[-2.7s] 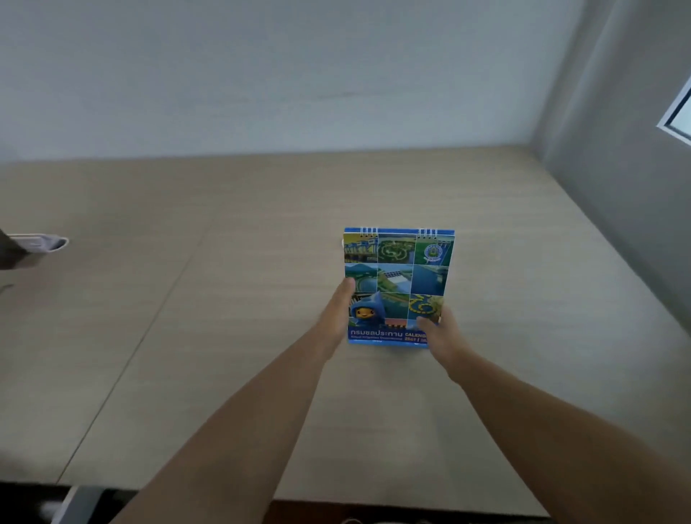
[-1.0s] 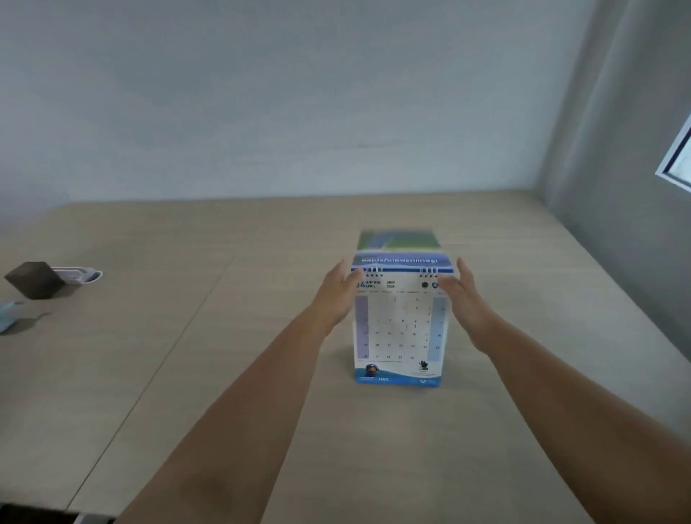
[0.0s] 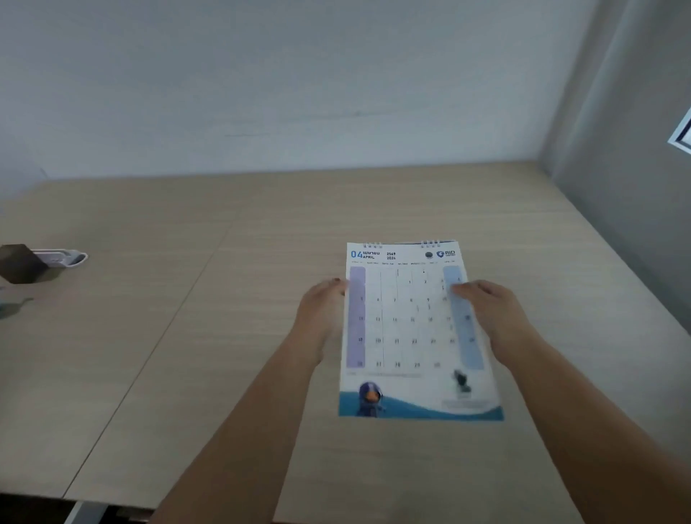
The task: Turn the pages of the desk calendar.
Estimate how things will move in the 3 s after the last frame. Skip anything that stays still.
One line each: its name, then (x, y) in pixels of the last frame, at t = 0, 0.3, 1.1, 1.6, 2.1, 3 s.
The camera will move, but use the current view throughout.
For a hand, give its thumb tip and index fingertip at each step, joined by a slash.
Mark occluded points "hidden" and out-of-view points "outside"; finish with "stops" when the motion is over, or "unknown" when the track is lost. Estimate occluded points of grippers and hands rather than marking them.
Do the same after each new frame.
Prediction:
blue spiral-bound desk calendar: (404, 308) (400, 300) (401, 307) (404, 300) (401, 303) (418, 263)
left hand: (351, 283)/(354, 292) (348, 212)/(358, 213) (380, 326)/(354, 296) (357, 225)/(361, 221) (356, 256)/(355, 273) (381, 209)/(375, 213)
right hand: (456, 288)/(463, 298) (468, 184)/(442, 188) (427, 317)/(431, 300) (458, 210)/(448, 214) (453, 238)/(448, 256) (466, 206)/(477, 211)

